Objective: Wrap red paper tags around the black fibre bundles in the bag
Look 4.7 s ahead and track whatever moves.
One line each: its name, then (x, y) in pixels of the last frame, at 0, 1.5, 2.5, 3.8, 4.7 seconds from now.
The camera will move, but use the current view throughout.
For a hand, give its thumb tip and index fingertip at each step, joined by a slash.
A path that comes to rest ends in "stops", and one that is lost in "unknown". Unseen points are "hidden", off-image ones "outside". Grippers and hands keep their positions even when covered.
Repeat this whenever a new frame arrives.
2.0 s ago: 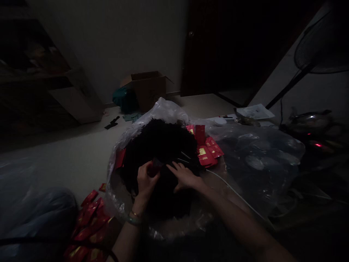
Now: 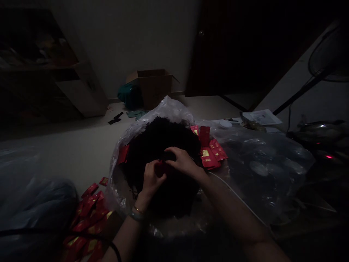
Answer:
red foil packet with gold label: (160, 168) (160, 168) (160, 168) (165, 171) (167, 176)
left hand: (163, 172)/(160, 163) (162, 171)/(160, 164) (163, 171)/(159, 163) (169, 171)/(169, 168) (171, 175)/(172, 169)
right hand: (168, 162)/(163, 153) (177, 158)/(172, 156) (168, 163)/(164, 157) (167, 165)/(170, 170) (168, 172)/(169, 175)

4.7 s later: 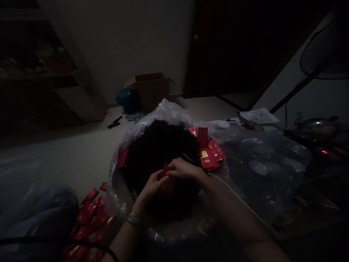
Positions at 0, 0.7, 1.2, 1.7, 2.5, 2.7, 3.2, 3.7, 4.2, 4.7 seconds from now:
red foil packet with gold label: (166, 178) (163, 179) (162, 173) (166, 178) (162, 172) (161, 173) (161, 181) (165, 182) (166, 185) (163, 183)
left hand: (171, 178)/(171, 172) (162, 168)/(164, 171) (171, 181)/(168, 172) (172, 183)/(167, 183) (170, 179)/(165, 176) (169, 177)/(166, 170) (161, 169)/(159, 170) (161, 169)/(159, 166) (165, 172)/(165, 171) (167, 174)/(167, 174)
right hand: (168, 174)/(169, 178) (164, 168)/(162, 155) (164, 167)/(164, 161) (173, 178)/(167, 178) (170, 159)/(167, 155) (165, 170)/(164, 168) (163, 168)/(162, 168) (164, 167)/(163, 167) (163, 170)/(164, 170) (177, 159)/(176, 159)

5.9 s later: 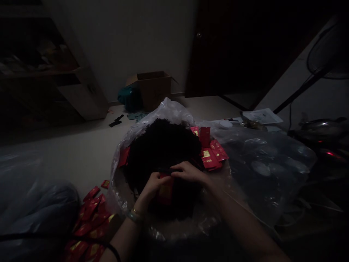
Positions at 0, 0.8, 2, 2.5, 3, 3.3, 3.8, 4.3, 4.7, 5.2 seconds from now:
red foil packet with gold label: (165, 188) (165, 186) (163, 188) (163, 189) (165, 186) (167, 187) (140, 162) hidden hidden hidden
black handheld heat sealer with white cord: (177, 172) (180, 172) (176, 174) (176, 174) (186, 163) (186, 166) stops
left hand: (172, 178)/(171, 176) (174, 180)/(171, 178) (166, 169)/(166, 169) (166, 169)/(166, 169) (166, 170)/(165, 171) (166, 169)/(166, 173) (152, 163)/(156, 162) (158, 168)/(159, 164) (173, 196)/(175, 175) (165, 184)/(173, 181)
right hand: (172, 175)/(167, 174) (173, 173)/(170, 171) (169, 175)/(166, 172) (168, 174)/(166, 174) (180, 163)/(181, 158) (165, 171)/(165, 169) (158, 153)/(157, 151) (176, 185)/(172, 184) (190, 160)/(189, 155) (204, 160)/(201, 150)

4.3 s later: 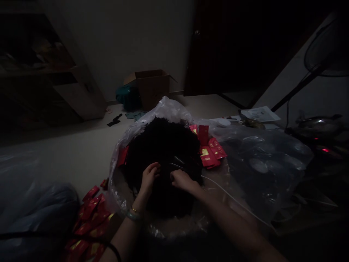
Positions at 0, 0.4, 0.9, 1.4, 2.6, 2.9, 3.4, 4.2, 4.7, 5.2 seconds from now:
red foil packet with gold label: (203, 134) (203, 134) (202, 136) (186, 147) (168, 164) (164, 164) (162, 176) (165, 170) (165, 168) (167, 174)
red foil packet with gold label: hidden hidden hidden hidden (194, 142) (200, 151) stops
left hand: (156, 167)/(157, 163) (172, 195)/(174, 174) (163, 183)/(172, 180) (166, 172)/(166, 168) (157, 165)/(154, 159) (159, 166)/(152, 158) (162, 169)/(162, 168) (159, 167)/(160, 168) (156, 167)/(158, 167) (158, 167)/(161, 170)
right hand: (175, 184)/(171, 182) (188, 159)/(188, 154) (203, 158)/(200, 149) (192, 150)/(190, 148) (189, 147)/(195, 140) (173, 162)/(169, 156) (169, 166)/(162, 159) (172, 165)/(173, 166) (169, 163)/(169, 163) (166, 171)/(164, 173)

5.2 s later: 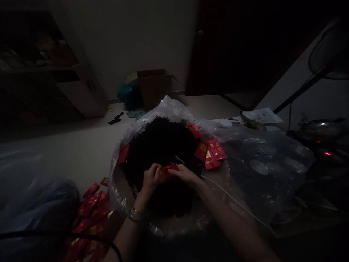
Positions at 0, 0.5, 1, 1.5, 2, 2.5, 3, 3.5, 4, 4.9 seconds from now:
red foil packet with gold label: (168, 172) (168, 171) (168, 170) (165, 168) (161, 167) (164, 167) (163, 167) (160, 167) (155, 165) (159, 167)
left hand: (159, 166)/(161, 169) (161, 169)/(158, 156) (165, 174)/(166, 163) (160, 172)/(162, 161) (162, 171)/(159, 162) (163, 172)/(162, 163) (165, 172)/(162, 158) (161, 171)/(158, 159) (157, 167)/(152, 157) (161, 170)/(154, 154)
right hand: (167, 170)/(164, 172) (171, 164)/(162, 168) (169, 160)/(157, 171) (170, 156)/(166, 169) (168, 164)/(166, 159) (164, 168)/(165, 169) (160, 166)/(160, 173) (172, 151)/(166, 159) (162, 193)/(157, 173) (167, 164)/(160, 160)

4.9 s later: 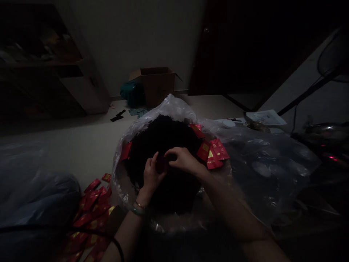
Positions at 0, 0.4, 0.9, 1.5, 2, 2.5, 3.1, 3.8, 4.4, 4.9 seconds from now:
left hand: (163, 168)/(157, 152) (163, 168)/(156, 152) (165, 168)/(154, 151) (165, 168)/(161, 158) (163, 165)/(158, 156) (162, 165)/(157, 155) (162, 166)/(157, 156) (163, 165)/(156, 156) (169, 171)/(164, 162) (164, 164)/(166, 161)
right hand: (170, 162)/(163, 158) (169, 161)/(163, 154) (163, 166)/(158, 160) (165, 160)/(162, 149) (173, 182)/(169, 165) (168, 186)/(160, 176) (175, 154)/(169, 148) (162, 164)/(161, 155) (168, 168)/(168, 165) (163, 158)/(165, 157)

